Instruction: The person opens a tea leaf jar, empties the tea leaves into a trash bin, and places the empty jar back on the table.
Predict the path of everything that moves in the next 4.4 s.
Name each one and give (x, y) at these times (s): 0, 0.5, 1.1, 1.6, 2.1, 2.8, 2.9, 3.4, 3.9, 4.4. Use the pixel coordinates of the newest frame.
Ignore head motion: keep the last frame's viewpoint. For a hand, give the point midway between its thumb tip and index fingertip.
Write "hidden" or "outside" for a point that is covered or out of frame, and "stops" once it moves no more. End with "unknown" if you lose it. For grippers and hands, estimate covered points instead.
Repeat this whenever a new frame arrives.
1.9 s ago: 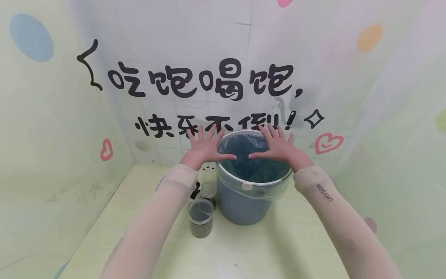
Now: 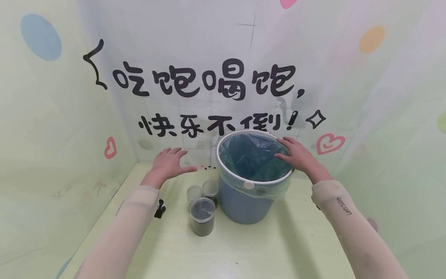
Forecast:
left hand: (185, 159) (180, 168) (177, 178) (175, 189) (176, 201) (178, 211) (179, 212) (181, 217) (185, 218) (188, 219)
right hand: (271, 147) (275, 149) (281, 147) stops

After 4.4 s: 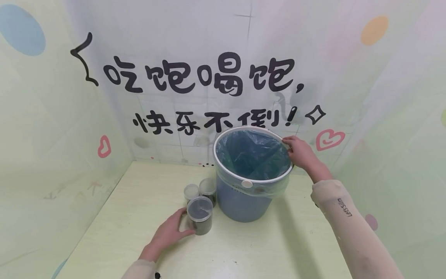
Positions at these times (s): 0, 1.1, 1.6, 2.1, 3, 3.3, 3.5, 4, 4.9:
large clear tea leaf jar: (201, 221) (200, 221) (200, 222) (200, 221) (199, 222) (199, 223) (200, 222) (200, 217) (203, 206)
clear round plastic jar lid: (200, 208) (199, 208) (199, 208) (200, 208) (199, 210) (200, 211) (201, 209) (203, 204) (213, 193)
left hand: (186, 218) (191, 219) (193, 218) (194, 218) (193, 220) (192, 220) (193, 219) (193, 214) (198, 203)
right hand: (280, 145) (280, 145) (279, 145) (279, 145) (279, 145) (280, 145) (280, 145) (274, 144) (232, 167)

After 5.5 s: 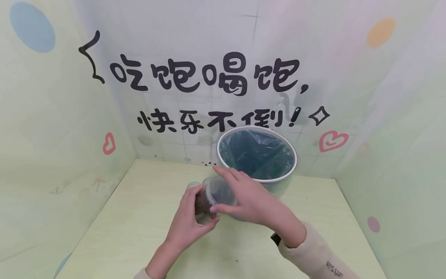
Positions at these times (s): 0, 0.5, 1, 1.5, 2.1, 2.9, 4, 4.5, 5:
large clear tea leaf jar: (206, 204) (207, 206) (207, 208) (208, 210) (209, 214) (209, 211) (209, 213) stops
clear round plastic jar lid: (222, 193) (223, 196) (223, 198) (225, 199) (225, 207) (225, 201) (227, 204) (227, 206) (229, 208)
left hand: (205, 201) (208, 203) (209, 206) (209, 207) (209, 212) (209, 212) (211, 212) stops
right hand: (206, 186) (209, 193) (209, 195) (210, 196) (211, 207) (213, 199) (211, 201) (211, 204) (215, 207)

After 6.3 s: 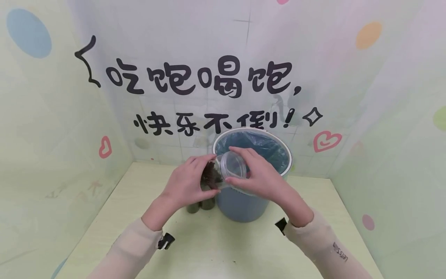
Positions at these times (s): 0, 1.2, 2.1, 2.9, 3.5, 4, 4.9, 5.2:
large clear tea leaf jar: (215, 174) (211, 177) (213, 178) (215, 180) (215, 182) stops
left hand: (211, 173) (209, 176) (210, 177) (212, 180) (211, 181) stops
right hand: (221, 163) (218, 166) (222, 161) (221, 170) (220, 167) (223, 168) (220, 173) (218, 166)

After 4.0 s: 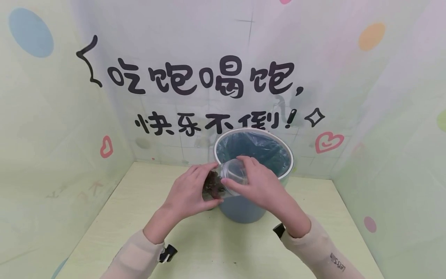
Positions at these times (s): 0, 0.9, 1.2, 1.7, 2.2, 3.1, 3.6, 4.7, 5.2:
clear round plastic jar lid: (235, 174) (235, 176) (233, 176) (233, 177) (235, 178) (232, 179) (232, 181) (233, 180) (244, 171)
left hand: (214, 182) (213, 184) (213, 184) (213, 185) (213, 187) (212, 187) (211, 188) (211, 188) (205, 188)
right hand: (224, 168) (222, 174) (219, 167) (221, 173) (221, 177) (220, 177) (220, 180) (221, 177) (232, 170)

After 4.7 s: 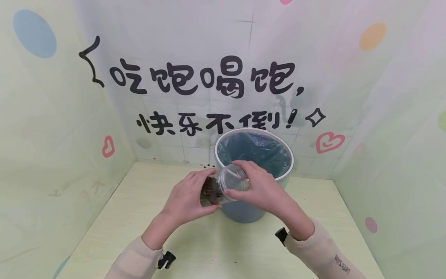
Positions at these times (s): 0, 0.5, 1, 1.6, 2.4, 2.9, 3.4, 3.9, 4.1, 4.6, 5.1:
clear round plastic jar lid: (233, 179) (245, 171) (249, 172) (259, 171) (277, 170) (294, 170) (304, 170) (310, 174) (311, 177) (311, 187) (310, 200)
left hand: (212, 187) (206, 187) (206, 187) (207, 186) (205, 185) (204, 186) stops
right hand: (222, 177) (233, 169) (237, 169) (246, 169) (264, 167) (281, 166) (292, 167) (299, 172) (301, 175) (303, 186) (303, 199)

